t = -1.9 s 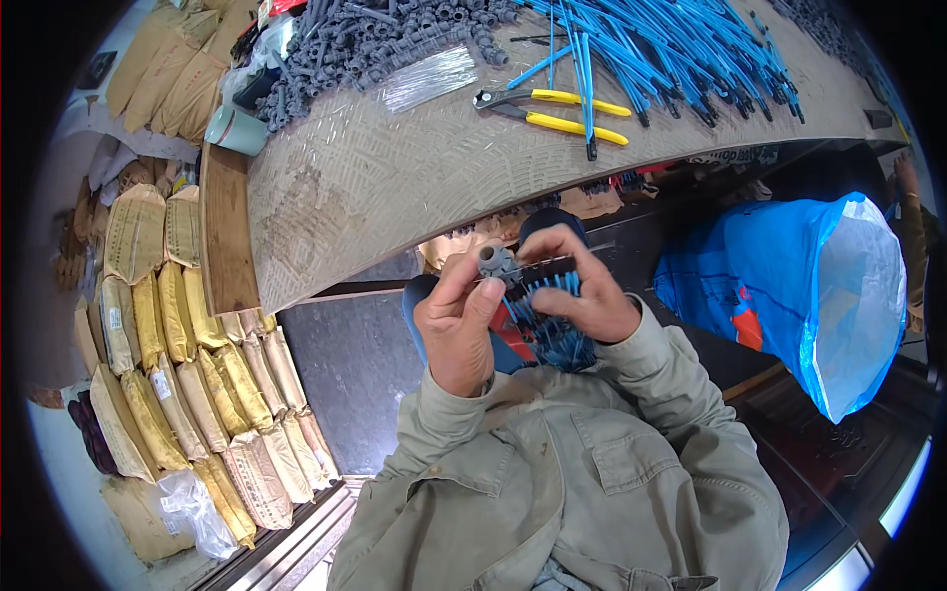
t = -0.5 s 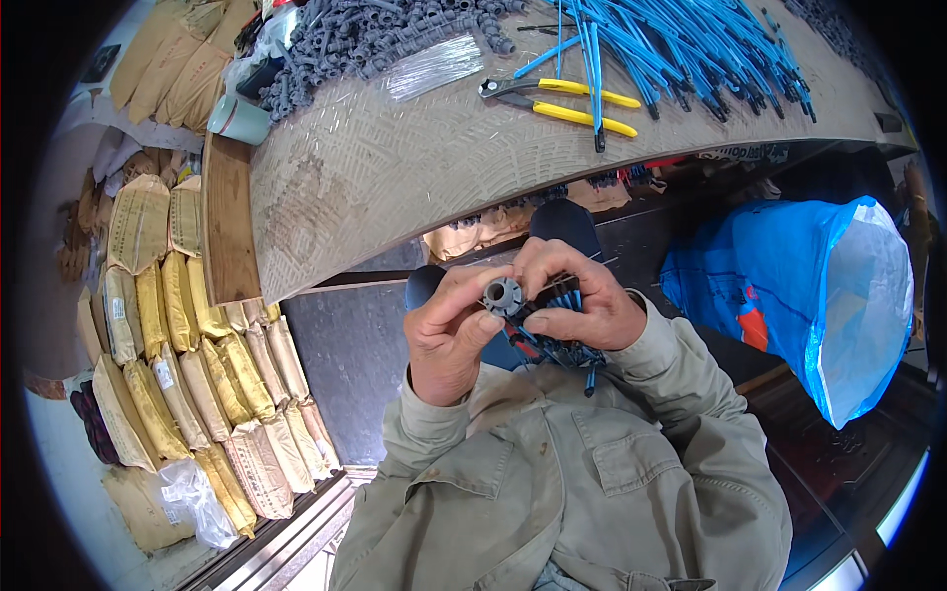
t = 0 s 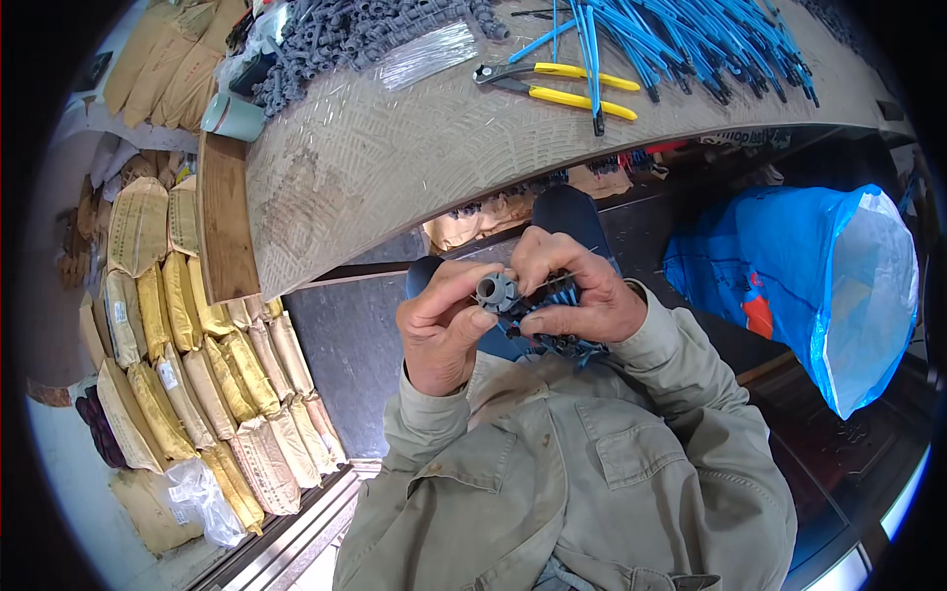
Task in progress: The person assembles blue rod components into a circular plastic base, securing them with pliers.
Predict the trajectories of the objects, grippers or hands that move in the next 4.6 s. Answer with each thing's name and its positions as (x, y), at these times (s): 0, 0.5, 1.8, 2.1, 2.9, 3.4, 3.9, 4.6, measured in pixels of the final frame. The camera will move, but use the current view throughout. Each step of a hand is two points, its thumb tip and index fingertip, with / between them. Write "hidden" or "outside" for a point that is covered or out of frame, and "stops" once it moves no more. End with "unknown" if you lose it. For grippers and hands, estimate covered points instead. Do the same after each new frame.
gray plastic hub with wired blue rods: (509, 298) (504, 305) (553, 371) (595, 377) (558, 349) (549, 329) (517, 324) (491, 276)
left hand: (489, 319)/(492, 272) (478, 323)/(488, 275) (514, 394)/(539, 345) (543, 414)/(572, 357) (555, 391)/(546, 300) (551, 378)/(527, 300) (520, 353)/(504, 287) (464, 294)/(462, 248)
right hand: (528, 332)/(530, 284) (525, 324)/(525, 297) (579, 395)/(565, 352) (617, 402)/(582, 362) (568, 390)/(584, 345) (541, 367)/(573, 335) (509, 350)/(540, 324) (509, 302)/(516, 275)

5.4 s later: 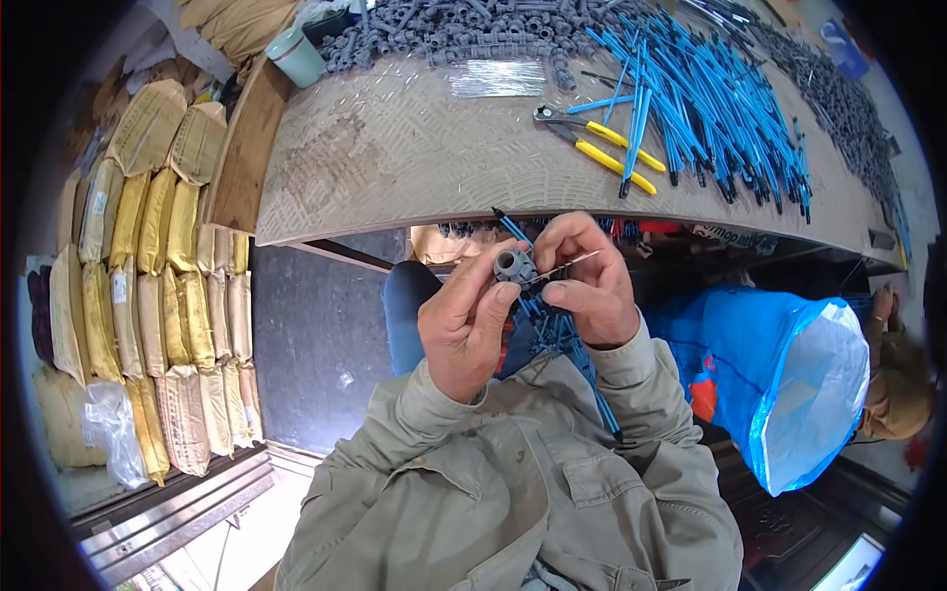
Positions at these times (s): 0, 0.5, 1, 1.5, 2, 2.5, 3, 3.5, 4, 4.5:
gray plastic hub with wired blue rods: (524, 275) (529, 284) (556, 251) (554, 261) (538, 274) (516, 275) (514, 283) (502, 292) (493, 292) (486, 314)
left hand: (509, 287)/(507, 247) (519, 293)/(514, 253) (543, 259)/(535, 223) (542, 248)/(530, 215) (512, 260)/(521, 227) (498, 281)/(504, 242) (504, 291)/(510, 254) (498, 303)/(492, 258) (477, 300)/(474, 259) (498, 322)/(484, 274)
right hand: (552, 295)/(555, 260) (560, 307)/(546, 273) (594, 354)/(582, 293) (580, 408)/(533, 361) (578, 300)/(582, 278) (523, 307)/(538, 277) (526, 322)/(536, 290) (511, 324)/(528, 291) (518, 304)/(513, 270) (524, 331)/(515, 306)

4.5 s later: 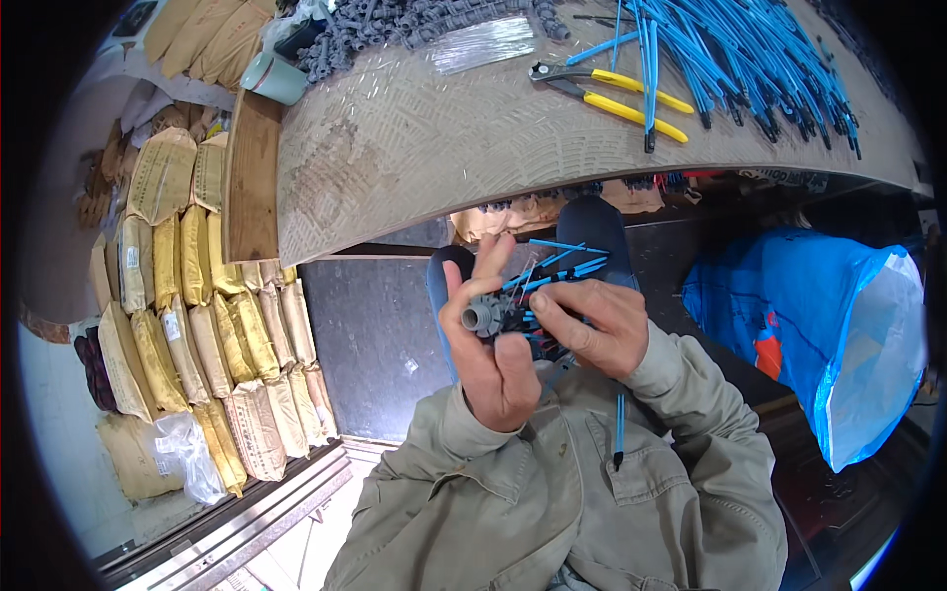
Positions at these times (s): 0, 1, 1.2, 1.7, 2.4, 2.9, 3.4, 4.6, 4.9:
gray plastic hub with wired blue rods: (505, 312) (511, 324) (519, 331) (549, 354) (523, 361) (373, 366) (378, 350) (384, 379) (397, 372)
yellow-handled pliers: (607, 89) (607, 89) (607, 89) (607, 89) (607, 89) (610, 77) (635, 79) (460, 328) (468, 325)
left hand: (512, 325)/(493, 269) (524, 353)/(501, 289) (528, 361)/(511, 293) (590, 345)/(556, 317) (552, 338)/(518, 335) (347, 346)/(325, 349) (399, 339)/(375, 330) (410, 365)/(382, 356) (424, 359)/(392, 345)
right hand: (556, 319)/(536, 298) (558, 322)/(544, 302) (563, 329)/(560, 313) (596, 350)/(589, 337) (562, 341)/(574, 334) (618, 91)/(637, 80) (639, 102)/(646, 84) (480, 307)/(443, 291) (485, 297)/(452, 279)

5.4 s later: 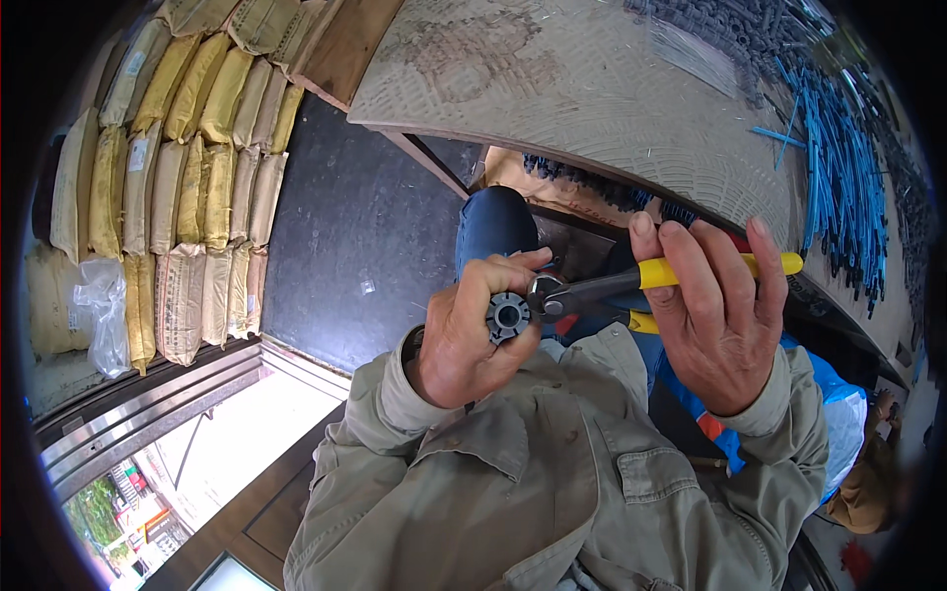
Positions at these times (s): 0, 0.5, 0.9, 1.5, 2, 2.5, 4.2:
gray plastic hub with wired blue rods: (509, 315) (497, 313) (475, 304) (467, 322) (478, 323) (484, 316) (528, 354)
yellow-handled pliers: (629, 298) (623, 292) (606, 310) (612, 289) (607, 293) (591, 321) (627, 374)
left hand: (527, 307)/(521, 282) (520, 309)/(511, 280) (517, 305)/(507, 279) (502, 320)/(499, 278) (514, 317)/(501, 277) (519, 302)/(506, 286) (557, 373)/(571, 318)
right hand: (668, 274)/(655, 239) (662, 267)/(642, 222) (651, 290)/(633, 248) (626, 272)/(613, 231) (647, 272)/(627, 223) (619, 315)/(612, 294) (656, 412)/(659, 355)

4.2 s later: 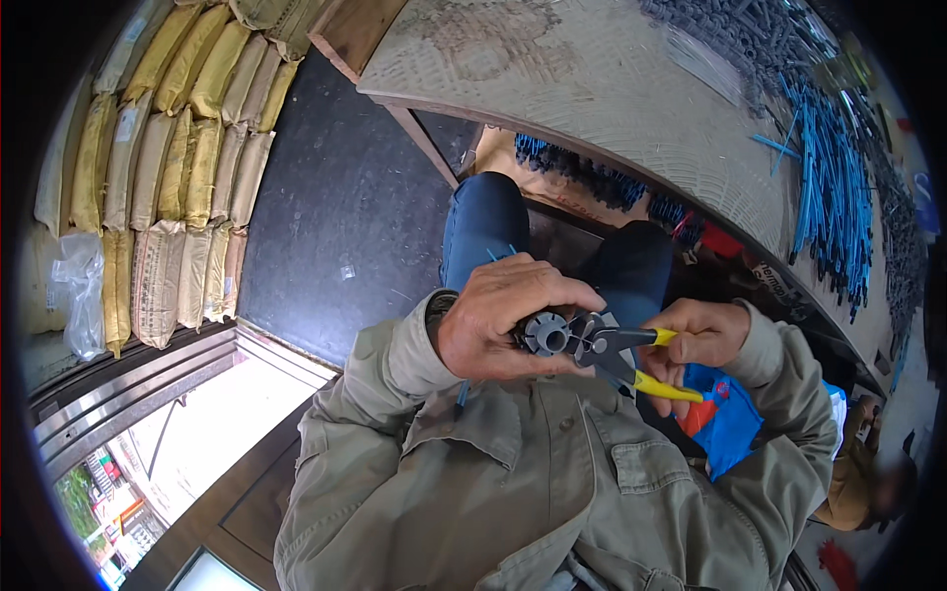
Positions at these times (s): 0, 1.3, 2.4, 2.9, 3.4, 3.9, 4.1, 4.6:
gray plastic hub with wired blue rods: (543, 334) (530, 292) (531, 284) (528, 292) (534, 297) (572, 303) (507, 297) (532, 303)
yellow-handled pliers: (639, 358) (615, 329) (628, 283) (605, 295) (608, 369) (710, 292) (789, 335) (582, 245)
left hand: (570, 355)/(590, 298) (554, 353)/(572, 283) (579, 344)/(581, 256) (565, 359)/(574, 267) (535, 393)/(594, 286) (587, 370)/(591, 192) (507, 355)/(518, 186) (411, 332)/(464, 179)
right hand: (666, 397)/(667, 342) (649, 371)/(606, 358) (677, 286)/(656, 244) (616, 301)/(627, 281) (646, 394)/(641, 432) (667, 308)/(659, 277) (729, 309)/(738, 280) (544, 341)/(541, 263)

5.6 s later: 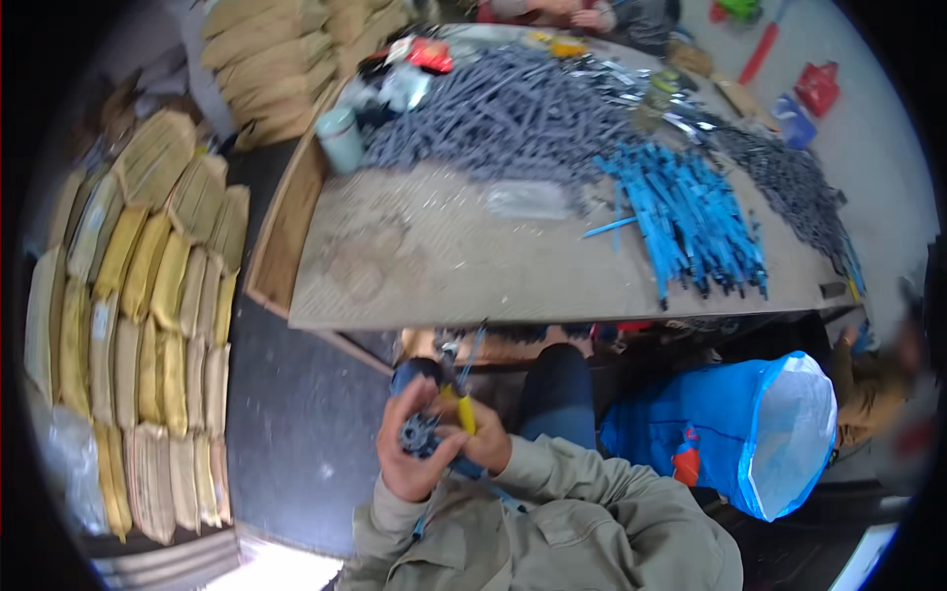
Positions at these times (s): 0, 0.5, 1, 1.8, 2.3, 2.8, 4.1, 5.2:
gray plastic hub with wired blue rods: (422, 434) (387, 434) (410, 445) (415, 445) (411, 454) (410, 452) (402, 438) (400, 436)
yellow-handled pliers: (462, 406) (483, 388) (486, 396) (494, 413) (491, 438) (494, 442) (480, 421) (475, 425)
left hand: (466, 442)/(412, 380) (430, 432)/(412, 419) (447, 439)/(426, 429) (457, 446)/(431, 421) (462, 486)/(446, 427) (457, 486)/(443, 425) (457, 456)/(427, 416) (420, 463)/(410, 417)
right hand: (439, 431)/(433, 408) (487, 386)/(485, 378) (473, 359)/(476, 361) (530, 413)/(508, 389) (533, 468)/(498, 425) (555, 456)/(504, 423) (499, 445)/(515, 413) (495, 437)/(480, 416)

